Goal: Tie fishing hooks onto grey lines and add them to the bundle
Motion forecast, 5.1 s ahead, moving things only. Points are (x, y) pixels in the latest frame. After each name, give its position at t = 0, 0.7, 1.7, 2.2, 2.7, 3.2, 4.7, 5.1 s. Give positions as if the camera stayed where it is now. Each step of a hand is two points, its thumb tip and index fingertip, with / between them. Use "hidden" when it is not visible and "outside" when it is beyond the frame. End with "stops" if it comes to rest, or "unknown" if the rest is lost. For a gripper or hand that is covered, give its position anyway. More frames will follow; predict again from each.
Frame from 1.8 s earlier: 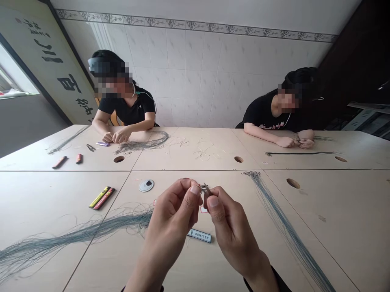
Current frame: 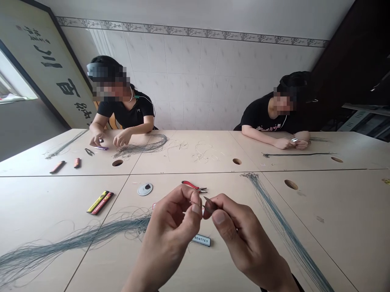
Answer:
single grey line with hook: (200, 206) (200, 209) (200, 209) (205, 208) (202, 210) (209, 211) (209, 210) (206, 212)
left hand: (203, 196)/(200, 209) (209, 202)/(204, 213) (209, 202)/(204, 212) (212, 203)/(206, 213) (209, 206)/(206, 216) (213, 203)/(207, 218) (212, 205)/(205, 219) (213, 214)/(212, 219)
right hand: (210, 212)/(211, 229) (207, 218)/(211, 233) (207, 219)/(216, 235) (217, 212)/(221, 230) (208, 220)/(214, 234) (214, 215)/(218, 230) (217, 214)/(223, 235) (211, 219)/(218, 234)

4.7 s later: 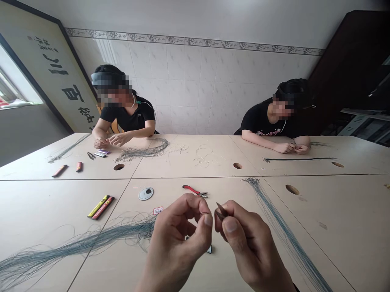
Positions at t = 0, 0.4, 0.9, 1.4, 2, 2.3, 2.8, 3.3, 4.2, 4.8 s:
pink-handled thread snips: hidden hidden (232, 210) (239, 214) (233, 198) (226, 204) (223, 206) (226, 209) hidden hidden
black and white lighter: (209, 249) (209, 249) (209, 249) (209, 249) (209, 249) (209, 249) (209, 249) (195, 233) hidden hidden
single grey line with hook: (210, 215) (208, 217) (213, 218) (212, 211) (205, 201) (194, 198) (194, 196) (196, 195) (204, 202) (206, 202)
left hand: (214, 210)/(207, 224) (214, 219)/(214, 224) (215, 217)/(212, 226) (212, 210)/(212, 221) (205, 198)/(204, 210) (197, 192)/(197, 207) (198, 193)/(194, 206) (198, 192)/(196, 202) (206, 199)/(203, 209) (209, 200)/(207, 211)
right hand: (218, 219)/(225, 240) (213, 224)/(219, 240) (229, 213)/(222, 226) (219, 208)/(221, 225) (219, 191)/(220, 202) (224, 204)/(222, 201) (220, 207)/(218, 206) (200, 235)/(205, 233) (207, 199)/(207, 209) (208, 196)/(209, 211)

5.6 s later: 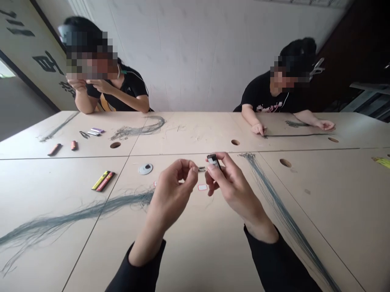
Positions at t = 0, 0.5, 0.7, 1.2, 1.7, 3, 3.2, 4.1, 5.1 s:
black and white lighter: (215, 163) (212, 177) (210, 177) (212, 175) (211, 173) (226, 167) (224, 168) (224, 165) hidden
right hand: (208, 164)/(205, 166) (210, 158)/(214, 187) (208, 159)/(212, 185) (208, 163)/(216, 185) (207, 165)/(216, 187) (205, 169)/(209, 180) (206, 170)/(213, 184) (204, 169)/(208, 181) (196, 179)/(196, 179)

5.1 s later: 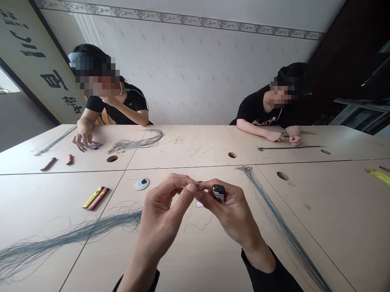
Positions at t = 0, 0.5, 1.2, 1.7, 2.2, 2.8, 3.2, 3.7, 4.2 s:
black and white lighter: (219, 193) (217, 198) (226, 197) (221, 200) (224, 198) (219, 193) (214, 190) (221, 188) (207, 203)
single grey line with hook: (196, 188) (192, 197) (189, 200) (199, 201) (203, 202) (202, 197) (186, 192) (184, 191) (182, 191)
left hand: (196, 184)/(200, 190) (187, 191)/(198, 199) (183, 192)/(194, 203) (193, 194)/(203, 203) (197, 198)/(208, 206) (196, 196)/(208, 196) (183, 181)/(190, 187) (179, 179)/(187, 186) (173, 176)/(178, 178)
right hand: (194, 196)/(193, 197) (196, 196)/(192, 199) (228, 182)/(220, 203) (224, 182)/(217, 208) (221, 183)/(222, 205) (219, 176)/(215, 199) (217, 177)/(208, 183) (221, 174)/(212, 178) (189, 208)/(188, 213)

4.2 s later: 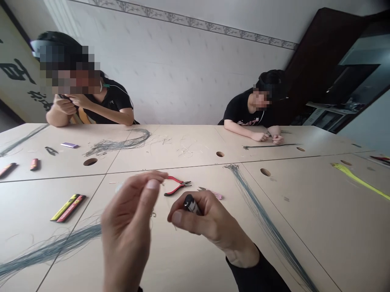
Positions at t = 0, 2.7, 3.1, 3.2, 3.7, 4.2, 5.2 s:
black and white lighter: (193, 206) (237, 250) (184, 221) (172, 217) (166, 214) (161, 205) (150, 204)
single grey line with hook: (165, 195) (137, 210) hidden hidden hidden hidden hidden
left hand: (155, 180)/(161, 181) (139, 205)/(145, 203) (137, 220)/(144, 213) (138, 221)/(145, 214) (138, 220)/(143, 213) (134, 220)/(141, 213) (133, 218)/(138, 217)
right hand: (173, 213)/(172, 218) (227, 254)/(226, 249) (177, 222)/(177, 228) (167, 218)/(167, 221) (162, 214)/(160, 213) (156, 207)/(154, 206) (146, 206)/(140, 206)

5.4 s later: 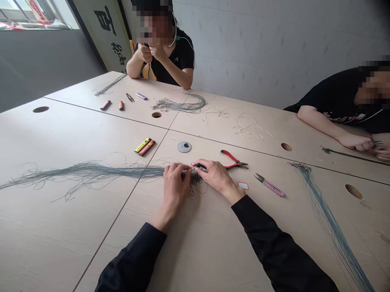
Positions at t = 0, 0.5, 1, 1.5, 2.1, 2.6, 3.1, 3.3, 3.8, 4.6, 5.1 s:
black and white lighter: (201, 168) (207, 169) (204, 190) (207, 189) (202, 192) (203, 192) (208, 182) (209, 178) (198, 202) (197, 191) (193, 183)
left hand: (188, 170)/(191, 170) (188, 170)/(191, 170) (184, 179)/(190, 178) (183, 188)/(188, 190) (184, 187)/(186, 190) (184, 187)/(187, 190) (185, 188)/(191, 185) (190, 185)/(191, 188) (187, 181)/(188, 184) stops
right hand: (197, 168)/(191, 166) (202, 169)/(198, 168) (201, 189)/(195, 186) (202, 188)/(198, 185) (197, 193)/(194, 190) (199, 193)/(197, 190) (198, 181)/(206, 189) (198, 174)/(206, 185) (197, 202)/(190, 198) (193, 190)/(189, 185) (189, 182)/(187, 182)

